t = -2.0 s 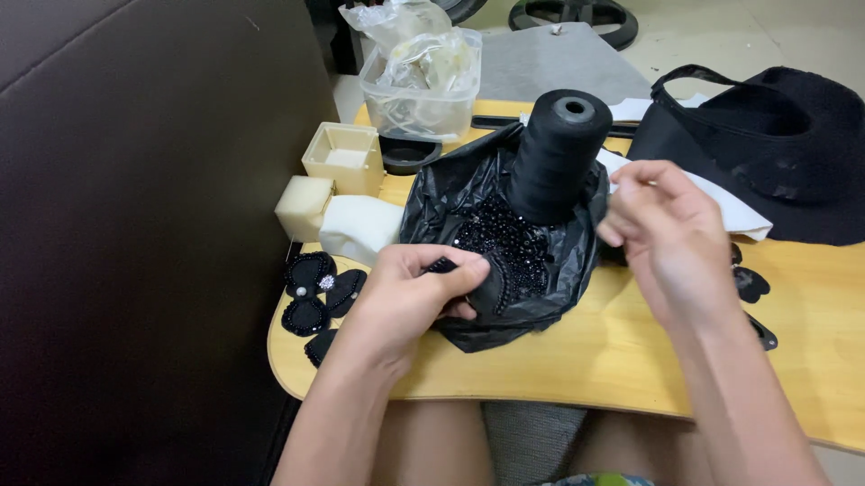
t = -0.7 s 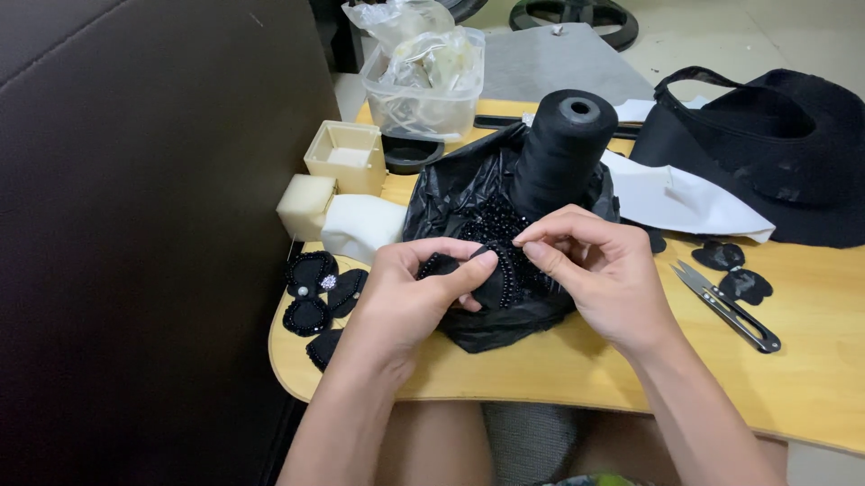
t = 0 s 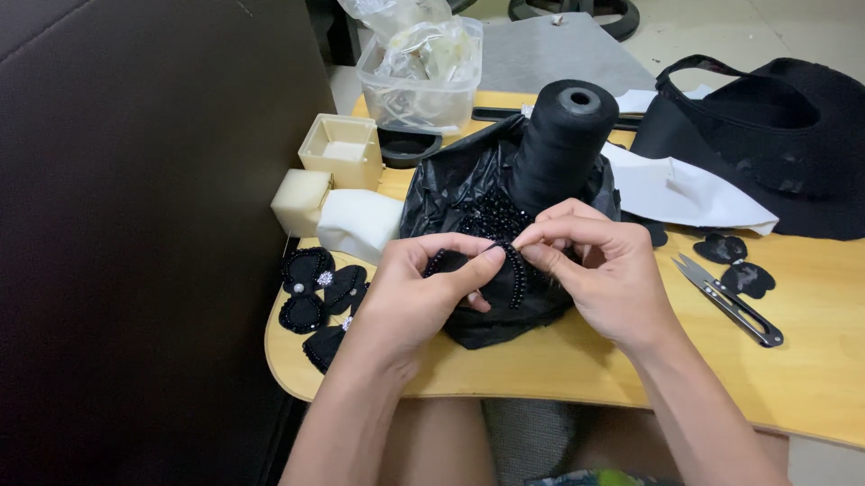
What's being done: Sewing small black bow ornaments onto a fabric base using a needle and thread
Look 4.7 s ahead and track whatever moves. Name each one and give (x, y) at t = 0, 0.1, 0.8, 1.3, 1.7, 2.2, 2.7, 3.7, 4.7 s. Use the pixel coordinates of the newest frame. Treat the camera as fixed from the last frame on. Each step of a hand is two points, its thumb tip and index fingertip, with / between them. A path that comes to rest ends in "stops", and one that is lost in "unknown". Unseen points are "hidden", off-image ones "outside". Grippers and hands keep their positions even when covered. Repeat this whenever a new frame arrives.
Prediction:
black beaded fabric bow: (492, 277) (492, 277) (500, 281) (503, 278) (502, 277) (461, 268) (420, 263) (445, 273) (448, 273)
sewing needle: (508, 244) (509, 244) hidden hidden (505, 242) (593, 194) (711, 129) (471, 257) (476, 253)
left hand: (502, 253)/(498, 248) (503, 254)/(499, 247) (514, 256)/(513, 249) (515, 250)/(513, 244) (509, 250)/(506, 251) (483, 255)/(482, 261) (433, 251)/(435, 251) (454, 251)/(455, 246) (461, 251)/(461, 247)
right hand: (520, 247)/(517, 244) (522, 247)/(518, 244) (527, 251)/(524, 247) (527, 246)/(524, 231) (523, 252)/(515, 232) (561, 217)/(554, 218) (682, 162)/(680, 162) (489, 273)/(483, 285) (490, 265)/(485, 276)

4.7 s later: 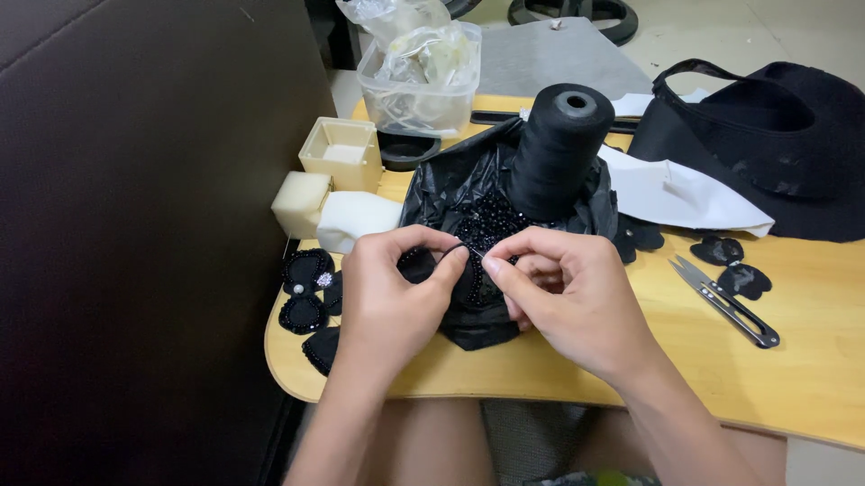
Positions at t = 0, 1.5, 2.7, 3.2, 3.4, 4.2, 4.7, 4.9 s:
black beaded fabric bow: (449, 273) (510, 275) (473, 287) (474, 257) (484, 247) (455, 245) (457, 249) (467, 251)
left hand: (461, 251)/(461, 247) (505, 254)/(508, 251) (502, 309)/(484, 246) (498, 291)/(460, 217) (463, 236)/(453, 231) (456, 257)/(451, 275) (456, 262)/(459, 266) (463, 263)/(470, 267)
right hand: (490, 265)/(484, 276) (514, 237)/(511, 237) (487, 296)/(496, 300) (485, 269)/(503, 293) (495, 251)/(493, 268) (592, 193)/(579, 196) (552, 222)/(534, 236) (486, 273)/(487, 292)

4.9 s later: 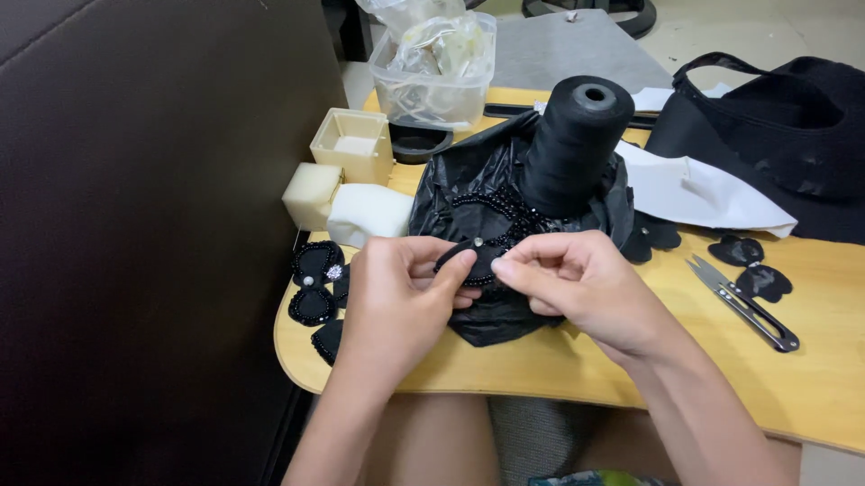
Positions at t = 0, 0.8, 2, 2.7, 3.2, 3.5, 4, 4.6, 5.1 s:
black beaded fabric bow: (477, 244) (513, 258) (451, 270) (441, 272) (416, 268) (424, 269) (433, 268) stops
sewing needle: hidden (560, 246) hidden (682, 167) (608, 200) (562, 220) (482, 256) stops
left hand: (473, 256)/(480, 260) (483, 262)/(509, 222) (441, 220)/(464, 240) (454, 249)/(453, 236) (423, 244)/(413, 233) (433, 243)/(429, 233) (442, 247)/(438, 241) stops
right hand: (496, 267)/(497, 286) (537, 264)/(581, 269) (685, 191)/(684, 182) (675, 185)/(675, 185) (625, 193)/(621, 189) (595, 214)/(593, 202) (498, 262)/(490, 259) stops

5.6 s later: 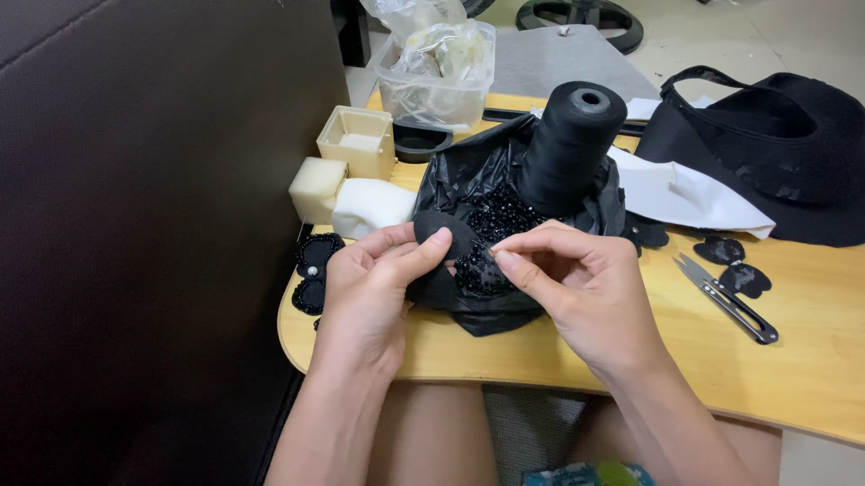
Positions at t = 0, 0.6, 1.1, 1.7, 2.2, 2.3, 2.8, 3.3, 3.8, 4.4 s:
black beaded fabric bow: (439, 258) (441, 259) (439, 258) (446, 259) (458, 248) (461, 247) (431, 241) (430, 232) (435, 231) (441, 237)
sewing needle: (487, 248) (485, 248) (484, 249) (478, 245) hidden hidden hidden (477, 229) (485, 229) (493, 224)
left hand: (450, 235)/(445, 235) (451, 236)/(449, 235) (450, 236)/(448, 234) (454, 238)/(452, 233) (479, 249)/(463, 240) (483, 249)/(467, 243) (435, 226)/(419, 221) (433, 223)/(414, 213) (443, 227)/(422, 214) (452, 230)/(437, 221)
right hand: (498, 257)/(491, 254) (497, 259)/(492, 253) (496, 260)/(490, 254) (492, 263)/(488, 246) (480, 243)/(475, 237) (479, 239)/(477, 244) (534, 192)/(541, 206) (486, 244)/(487, 228) (497, 243)/(495, 228) (501, 237)/(484, 217)

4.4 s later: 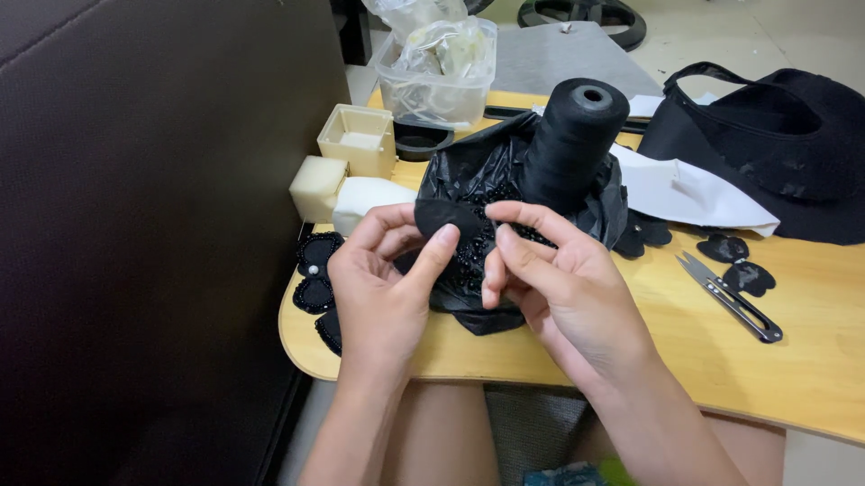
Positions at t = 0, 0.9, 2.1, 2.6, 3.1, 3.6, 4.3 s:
black beaded fabric bow: (441, 236) (448, 265) (449, 259) (450, 261) (464, 258) (463, 251) (438, 248)
sewing needle: (493, 223) (675, 151) (486, 249) (486, 252) (481, 243) (500, 240) (528, 234)
left hand: (452, 230)/(436, 220) (455, 247)/(443, 240) (458, 240)/(449, 232) (458, 239)/(450, 233) (472, 246)/(456, 239) (478, 250)/(465, 243) (442, 232)/(427, 227)
right hand: (501, 237)/(484, 216) (663, 155)/(659, 159) (507, 256)/(491, 253) (502, 258)/(490, 254) (496, 259)/(514, 236) (478, 242)/(474, 237) (506, 250)/(500, 227)

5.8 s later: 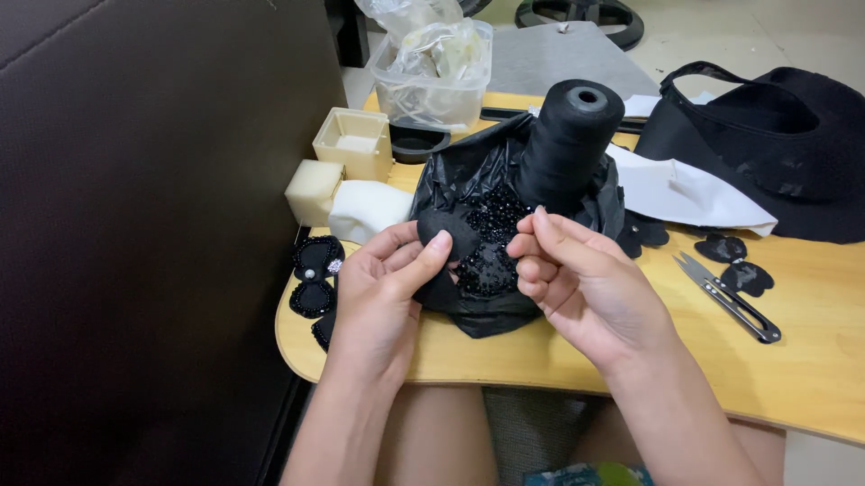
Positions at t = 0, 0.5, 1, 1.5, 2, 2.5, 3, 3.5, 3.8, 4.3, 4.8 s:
black beaded fabric bow: (443, 255) (427, 259) (426, 261) hidden hidden hidden hidden hidden hidden hidden hidden
sewing needle: hidden (664, 188) (658, 198) (651, 210) hidden hidden hidden hidden hidden hidden (531, 259)
black-handled thread snips: (730, 298) (730, 298) (730, 298) (734, 290) (736, 285) (738, 281) (764, 288) (608, 315) (575, 296) (610, 299) hidden
left hand: (447, 241)/(441, 229) (432, 248)/(422, 238) (440, 261)/(414, 243) (512, 277)/(495, 293) (520, 265)/(500, 270) (499, 256)/(498, 264) (505, 246)/(499, 258) (500, 247)/(504, 256) (491, 240)/(501, 254) (492, 239)/(500, 258) (493, 241)/(500, 264)
right hand: (535, 216)/(521, 228) (648, 183)/(635, 201) (638, 193)/(623, 207) (676, 181)/(656, 197) (662, 250)/(683, 238) (685, 269)/(704, 265) (711, 260)/(716, 265) (554, 253)/(550, 268) (542, 268)/(546, 273) (537, 270)/(538, 280) (538, 250)/(549, 272)

